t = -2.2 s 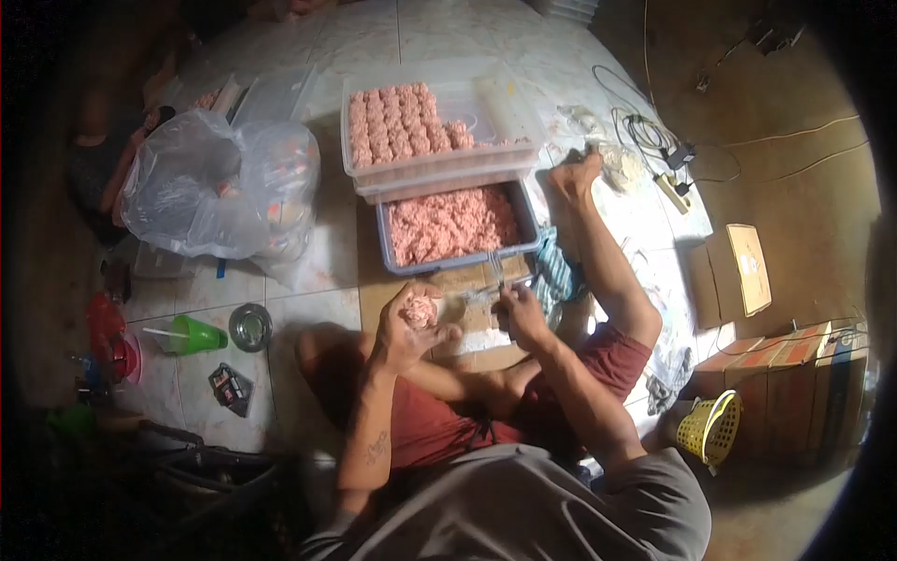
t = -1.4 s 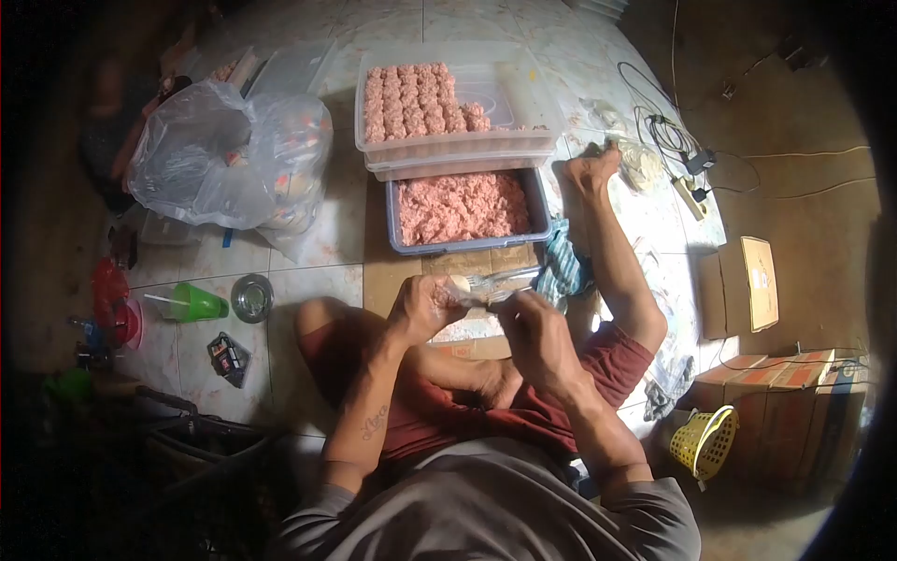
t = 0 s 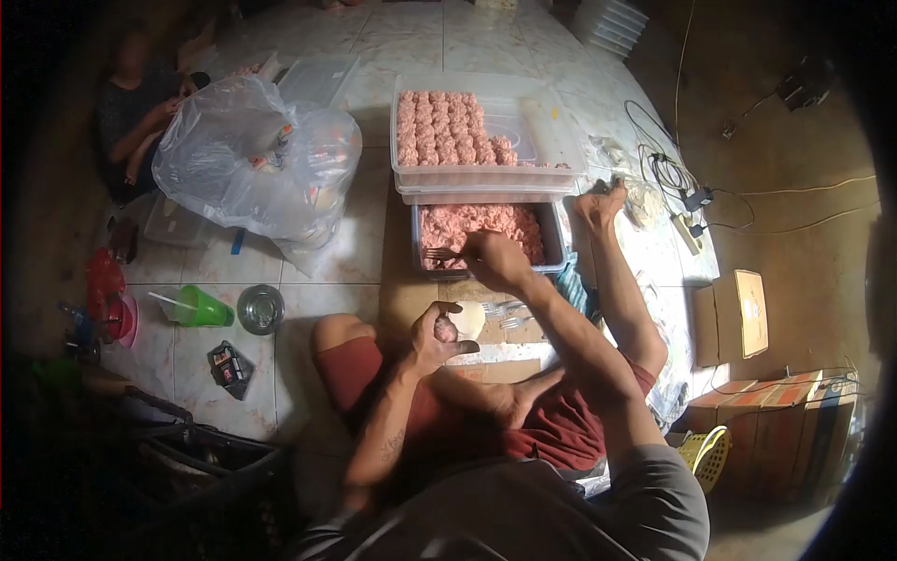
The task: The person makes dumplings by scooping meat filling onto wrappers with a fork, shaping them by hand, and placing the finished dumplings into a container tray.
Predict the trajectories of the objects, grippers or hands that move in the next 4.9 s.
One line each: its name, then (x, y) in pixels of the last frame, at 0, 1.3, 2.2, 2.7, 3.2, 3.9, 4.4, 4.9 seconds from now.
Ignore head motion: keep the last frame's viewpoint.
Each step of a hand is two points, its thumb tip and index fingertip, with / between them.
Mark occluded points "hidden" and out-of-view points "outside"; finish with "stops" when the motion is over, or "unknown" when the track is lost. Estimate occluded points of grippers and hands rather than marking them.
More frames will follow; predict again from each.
metal fork: (446, 254) hidden (519, 234) (525, 250) (515, 241) (475, 255) (500, 238) (495, 267)
meat dumpling in round wrapper: (446, 330) (483, 260) (495, 133) stops
meat dumpling in round wrapper: hidden hidden hidden hidden hidden (479, 324) (475, 319) (471, 272)
left hand: (471, 339)/(459, 318) (494, 265)/(508, 259) (353, 246)/(357, 249) (472, 324)/(471, 300) (475, 326)/(469, 318) (480, 322)/(474, 318) (474, 314)/(480, 308) (409, 247)/(473, 239)
right hand: (472, 253)/(472, 253) (499, 260)/(499, 245) (498, 88)/(506, 96) (542, 245)/(544, 240) (531, 235)/(531, 226) (499, 244)/(499, 247) (502, 242)/(501, 246) (515, 281)/(509, 265)

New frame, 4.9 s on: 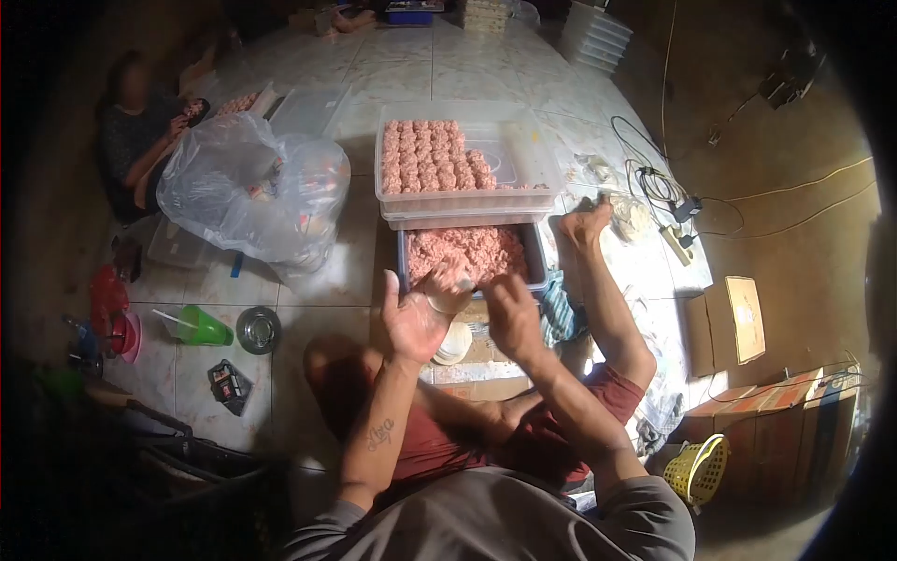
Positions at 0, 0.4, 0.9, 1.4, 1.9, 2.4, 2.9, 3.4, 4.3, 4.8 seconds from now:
metal fork: (469, 286) (456, 320) (425, 266) (440, 312) (446, 340) (446, 343) (470, 311) (495, 326) (471, 349) (474, 363)
meat dumpling in round wrapper: (447, 292) (403, 322) (417, 337) (420, 325) (420, 339) (413, 339) (438, 343) (453, 321) (438, 336) (436, 333)
left hand: (389, 270)/(448, 260) (353, 317)/(394, 293) (383, 311)/(423, 310) (371, 306)/(421, 298) (385, 317)/(426, 315) (378, 316)/(418, 314) (460, 348)/(460, 322) (486, 338)/(463, 321) (467, 345)/(448, 320) (471, 343)/(449, 313)
right hand: (491, 299)/(483, 284) (486, 327)/(472, 317) (438, 257)/(441, 261) (473, 324)/(449, 308) (475, 350)/(458, 337) (468, 348)/(456, 338) (468, 330)/(463, 319) (502, 341)/(497, 335) (476, 373)/(465, 371) (474, 380)/(462, 375)

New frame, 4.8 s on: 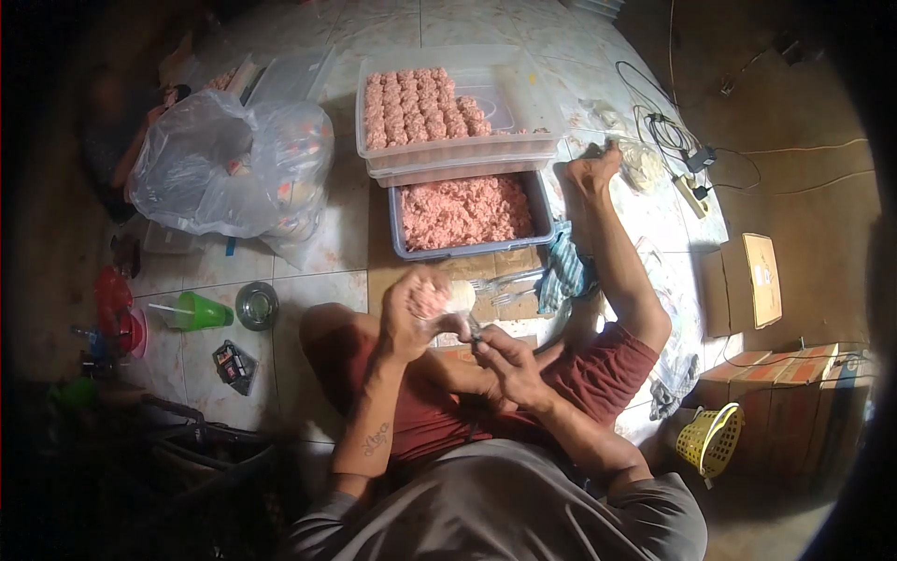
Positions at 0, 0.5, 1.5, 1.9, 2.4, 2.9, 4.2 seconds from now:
metal fork: (474, 328) (474, 330) (492, 304) (490, 299) (511, 224) (492, 193) (507, 210)
meat dumpling in round wrapper: (428, 299) (436, 303) (443, 305) (437, 300) (435, 291) (490, 102) (462, 93)
left hand: (467, 309)/(441, 276) (476, 321)/(448, 300) (475, 315)/(463, 294) (476, 308)/(454, 300) (460, 314)/(454, 290) (365, 237)/(363, 234) (460, 297)/(455, 276)
right hand: (474, 347)/(461, 341) (483, 348)/(476, 343) (513, 319)/(502, 312) (513, 312)/(506, 307) (508, 235)/(505, 231) (488, 105)/(490, 100) (511, 206)/(517, 205)

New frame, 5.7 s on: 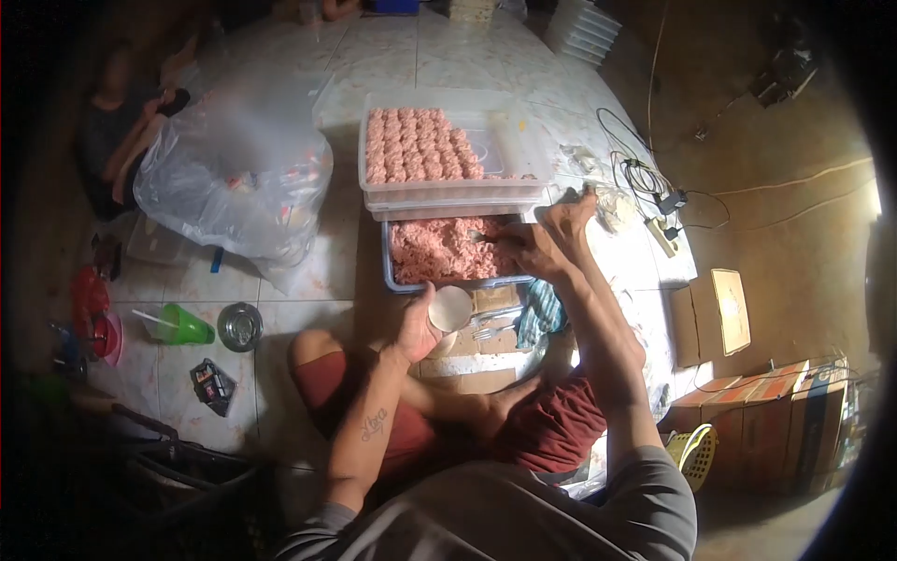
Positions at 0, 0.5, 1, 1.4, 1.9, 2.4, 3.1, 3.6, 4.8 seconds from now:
metal fork: (485, 238) (474, 312) (469, 326) (451, 345) (487, 330) (492, 302) (466, 328) (479, 341) (495, 337)
meat dumpling in round wrapper: (450, 309) (440, 298) (439, 325) (434, 328) (457, 342) (431, 323) (442, 322) (430, 320) (447, 324)
left hand: (426, 285)/(457, 289) (395, 266)/(454, 260) (396, 291)/(457, 292) (382, 304)/(440, 299) (419, 299)/(462, 304) (453, 328)/(447, 314) (480, 343)/(457, 324) (472, 338)/(449, 305) (478, 346)/(458, 309)
right hand: (502, 247)/(494, 241) (491, 328)/(482, 321) (492, 341)/(478, 330) (477, 359)/(461, 349) (488, 343)/(490, 331) (494, 316)/(482, 314) (472, 352)/(465, 343) (484, 365)/(472, 367) (501, 361)/(491, 351)

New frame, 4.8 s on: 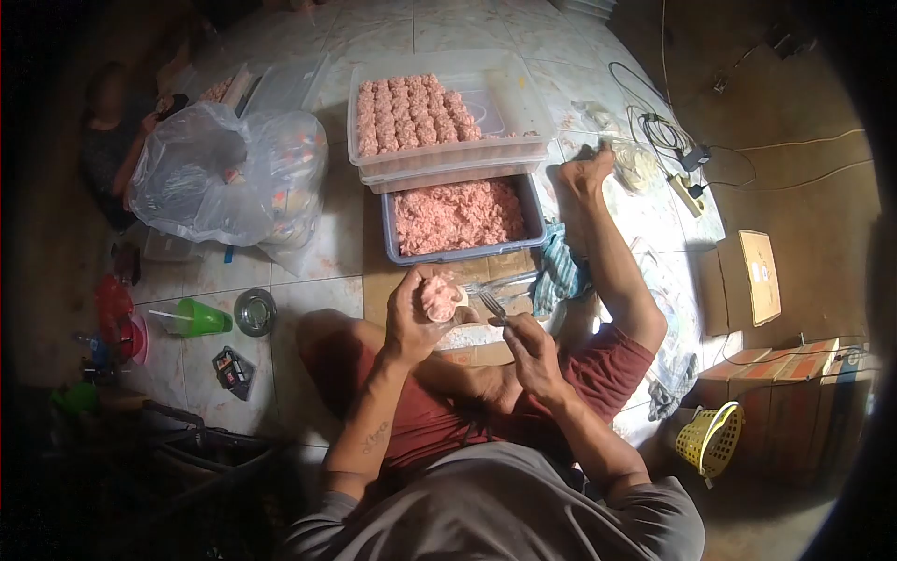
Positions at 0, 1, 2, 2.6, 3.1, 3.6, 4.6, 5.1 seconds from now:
metal fork: (496, 309) (490, 322) (476, 285) (458, 308) (482, 292) (470, 264) (461, 296) (460, 310)
meat dumpling in round wrapper: (439, 297) (428, 306) (435, 311) (423, 303) (428, 305) (402, 306) (420, 302) (431, 304)
left hand: (473, 320)/(451, 281) (466, 329)/(452, 299) (467, 339)/(458, 302) (450, 313)/(431, 301) (453, 326)/(442, 298) (439, 311)/(428, 303) (439, 303)/(422, 299) (455, 313)/(439, 304)
right hand: (506, 333)/(495, 323) (494, 343)/(481, 340) (494, 301)/(491, 297) (473, 314)/(468, 309) (501, 306)/(499, 300) (490, 274)/(482, 266) (473, 303)/(469, 298) (481, 320)/(475, 316)

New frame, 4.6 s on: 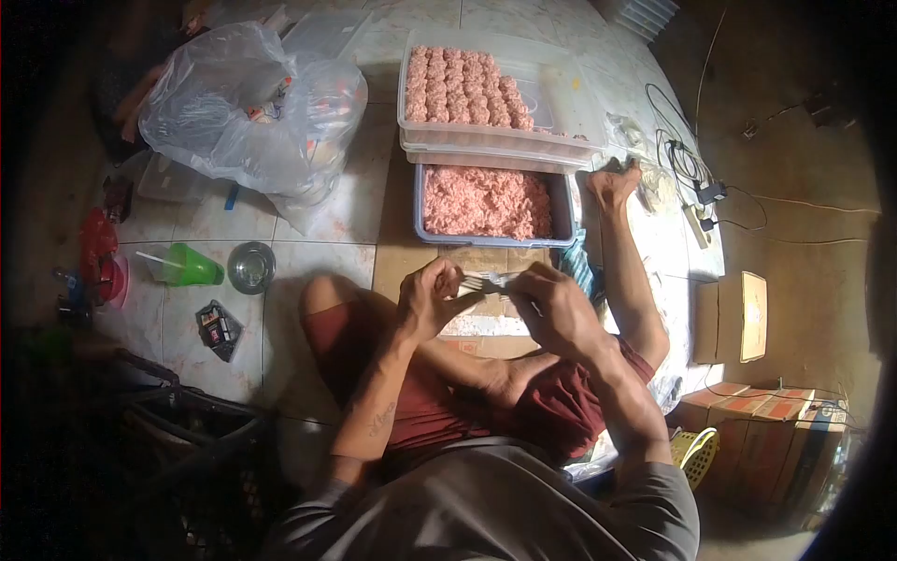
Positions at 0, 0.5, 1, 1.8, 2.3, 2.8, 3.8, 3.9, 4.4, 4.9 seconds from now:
metal fork: (486, 285) (484, 299) (474, 292) (499, 290) (534, 256) (535, 241) (538, 213) (538, 213) (538, 213) (553, 224)
meat dumpling in round wrapper: (447, 285) (462, 290) (459, 284) (460, 279) (460, 273) (523, 170) (504, 70) stops
left hand: (469, 290)/(453, 282) (488, 302)/(472, 291) (487, 295)/(470, 280) (480, 278)/(471, 270) (493, 301)/(477, 271) (441, 204)/(443, 187) (371, 198)/(371, 200) (371, 198)/(372, 200) (369, 193)/(374, 197) (353, 218)/(396, 205)
right hand: (516, 296)/(512, 290) (522, 316)/(517, 310) (512, 314)/(505, 305) (528, 310)/(527, 307) (558, 269)/(554, 263) (524, 171)/(525, 166) (500, 61)/(505, 74) (499, 52)/(499, 69) (529, 51)/(535, 53) (576, 185)/(589, 179)

